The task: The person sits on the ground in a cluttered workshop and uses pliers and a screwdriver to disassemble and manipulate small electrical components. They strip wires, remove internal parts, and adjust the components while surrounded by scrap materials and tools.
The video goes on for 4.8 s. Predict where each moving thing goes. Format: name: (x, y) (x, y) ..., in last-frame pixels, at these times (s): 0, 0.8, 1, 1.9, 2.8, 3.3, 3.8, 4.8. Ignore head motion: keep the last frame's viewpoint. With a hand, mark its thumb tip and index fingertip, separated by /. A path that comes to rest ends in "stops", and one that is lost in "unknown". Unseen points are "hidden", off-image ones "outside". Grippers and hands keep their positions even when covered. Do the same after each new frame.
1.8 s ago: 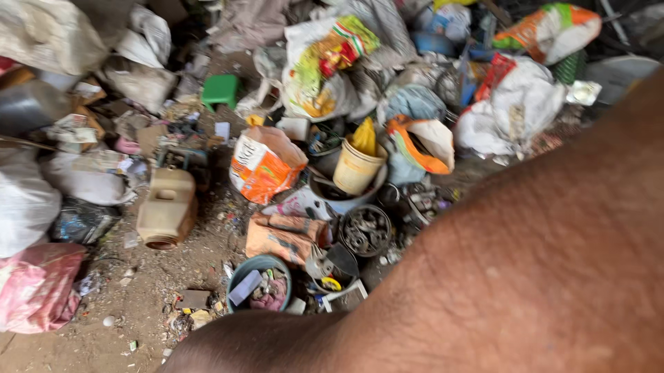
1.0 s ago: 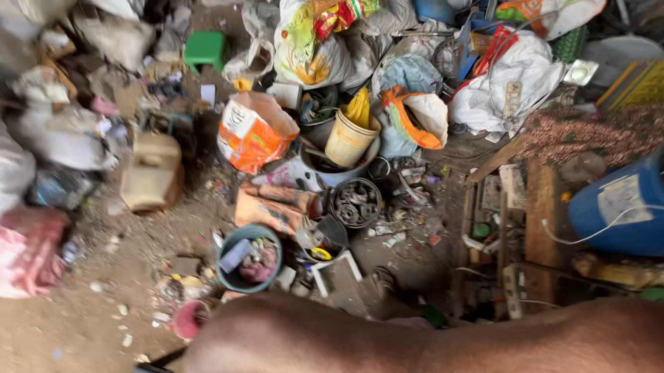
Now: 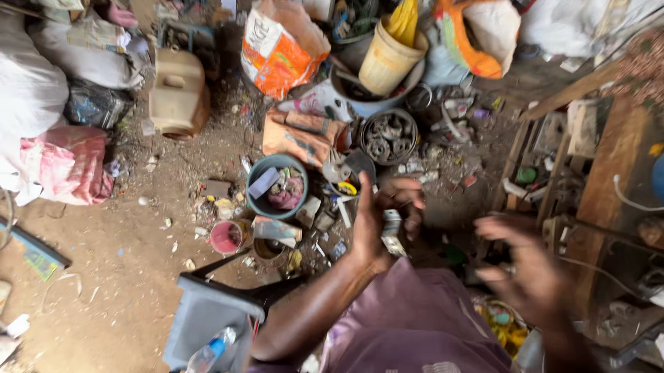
small grey electrical switch component: (392, 230) (380, 218) (376, 219) (376, 243) (352, 248) (322, 244) (290, 238) (279, 237)
rusty pliers with orange handles: hidden (216, 321) (216, 321) (216, 321) (216, 321) (216, 321) (216, 321) (136, 227)
left hand: (363, 172)/(421, 186) (376, 248)/(361, 206) (380, 242)/(369, 212) (384, 246)/(384, 238) (365, 258)/(356, 243) (328, 252)/(315, 237) (297, 241)/(289, 236) (273, 242)/(279, 229)
right hand: (457, 266)/(467, 224) (397, 227)/(384, 212) (390, 234)/(381, 205) (390, 243)/(385, 233) (369, 250)/(367, 236) (338, 246)/(333, 227) (301, 203)/(298, 196) (201, 190)/(195, 196)

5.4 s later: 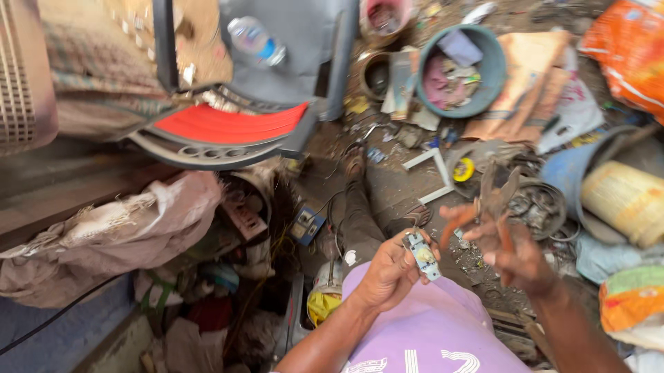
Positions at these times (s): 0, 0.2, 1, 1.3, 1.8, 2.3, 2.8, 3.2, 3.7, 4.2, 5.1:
small grey electrical switch component: (422, 256) (467, 288) (567, 372) outside outside outside outside outside outside outside outside
rusty pliers with orange handles: (489, 214) outside hidden hidden hidden hidden hidden outside outside outside hidden
left hand: (408, 255)/(426, 239) (457, 293)/(464, 268) outside/(580, 363) outside outside outside/(591, 357) outside/(584, 351) outside/(575, 363) outside/(564, 361) outside/(560, 365) outside
right hand: (488, 259)/(465, 237) (533, 320)/(514, 296) outside outside outside outside outside outside outside outside outside

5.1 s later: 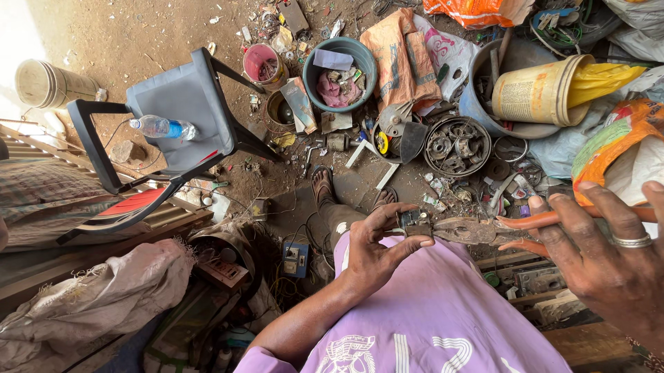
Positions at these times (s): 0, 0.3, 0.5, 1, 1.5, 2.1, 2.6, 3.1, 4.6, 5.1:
small grey electrical switch component: (415, 222) (414, 224) (413, 226) (412, 227) (405, 227) (406, 231) (399, 223) (401, 238) (404, 240) (408, 237)
rusty pliers with orange handles: (496, 231) (492, 234) (490, 234) (485, 239) (482, 239) (483, 242) (484, 228) (480, 244) (484, 241) (487, 244)
left hand: (428, 242)/(417, 206) (429, 242)/(417, 208) (426, 243)/(415, 212) (425, 244)/(414, 215) (417, 244)/(406, 212) (423, 246)/(406, 214) (405, 238)/(401, 210) (405, 250)/(405, 225) (405, 257)/(406, 227) (411, 255)/(412, 228)
right hand: (526, 254)/(540, 210) (520, 251)/(545, 217) (516, 252)/(563, 233) (526, 257)/(550, 240) (528, 266)/(536, 235) (526, 269)/(536, 239) (514, 258)/(525, 225) (503, 282)/(494, 252) (532, 268)/(537, 231) (526, 270)/(545, 244)

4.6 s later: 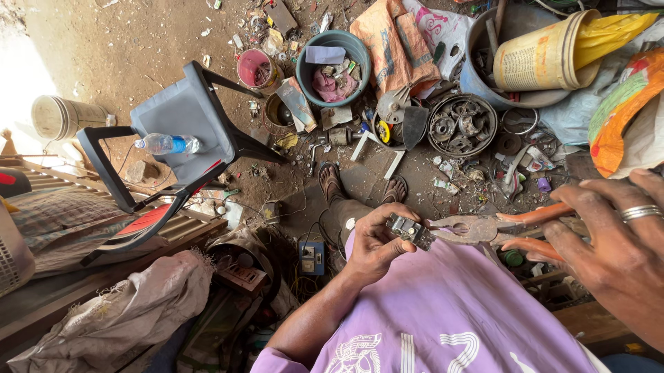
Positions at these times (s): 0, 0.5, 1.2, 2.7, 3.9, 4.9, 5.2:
small grey electrical switch component: (412, 231) (416, 228) (427, 224) (413, 210) (414, 221) stops
rusty pliers with orange handles: (497, 230) (501, 233) (518, 224) (489, 219) (491, 229) (488, 234) (492, 235)
left hand: (412, 249)/(414, 217) (418, 247)/(421, 218) (421, 228)/(428, 203) (421, 227)/(405, 207) (415, 234)/(408, 211) (412, 229)/(413, 201) (416, 230)/(415, 202)
right hand: (549, 259)/(556, 219) (544, 261)/(565, 233) (542, 258)/(536, 230) (513, 243)/(518, 218) (513, 250)/(534, 237) (520, 259)/(523, 240) (525, 263)/(527, 240)

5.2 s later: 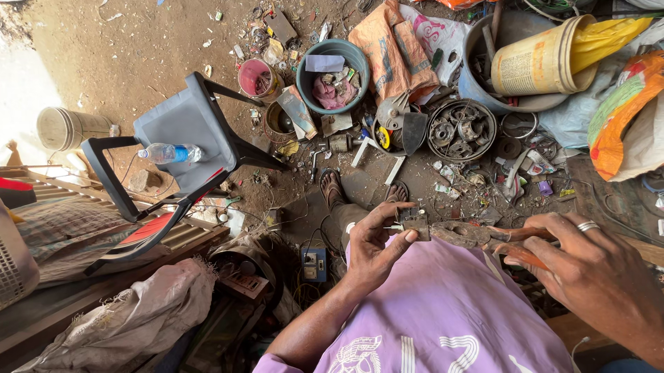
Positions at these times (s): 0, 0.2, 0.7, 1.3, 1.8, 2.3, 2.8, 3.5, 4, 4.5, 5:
small grey electrical switch component: (415, 225) (417, 226) (424, 228) (428, 229) (427, 230) (425, 230) (427, 234) (431, 239) (425, 222) (422, 216) (419, 222)
rusty pliers with orange handles: (491, 238) (492, 239) (497, 244) (502, 246) (503, 248) (517, 249) (507, 254) (531, 263) (572, 297) (509, 235) (546, 245)
left hand: (415, 234)/(414, 205) (417, 234)/(415, 205) (419, 233)/(420, 208) (424, 234)/(423, 209) (422, 230)/(427, 210) (410, 229)/(433, 212) (414, 237)/(434, 217) (425, 243)/(428, 222) (424, 236)/(416, 213) (428, 233)/(417, 215) (415, 228)/(418, 205)
right hand: (524, 267)/(526, 244) (520, 271)/(518, 246) (520, 276)/(508, 257) (520, 278)/(510, 263) (520, 283)/(517, 258) (533, 284)/(531, 257) (533, 289)/(533, 265) (534, 285)/(537, 262) (546, 283)/(546, 266) (546, 279)/(538, 266) (544, 259)/(534, 241)

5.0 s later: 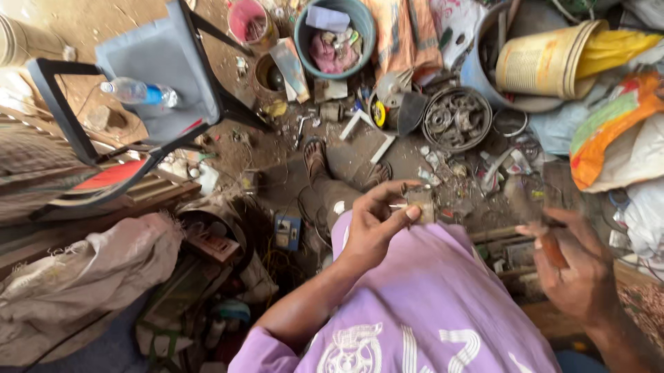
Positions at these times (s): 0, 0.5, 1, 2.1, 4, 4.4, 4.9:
small grey electrical switch component: (419, 206) (421, 221) (415, 223) (443, 204) hidden hidden (511, 153)
rusty pliers with orange handles: (539, 230) (506, 231) (486, 232) (444, 216) hidden hidden (501, 171)
thin screwdriver: hidden hidden hidden hidden (520, 123) (627, 106) (597, 164)
left hand: (416, 212)/(418, 188) (415, 218)/(426, 183) (411, 209)/(417, 203) (434, 190)/(441, 185) unknown
right hand: (536, 244)/(528, 227) (554, 249)/(524, 214) (523, 248)/(503, 226) (467, 237)/(462, 218) (531, 133)/(532, 133) (637, 115)/(639, 111) (595, 139)/(584, 135)

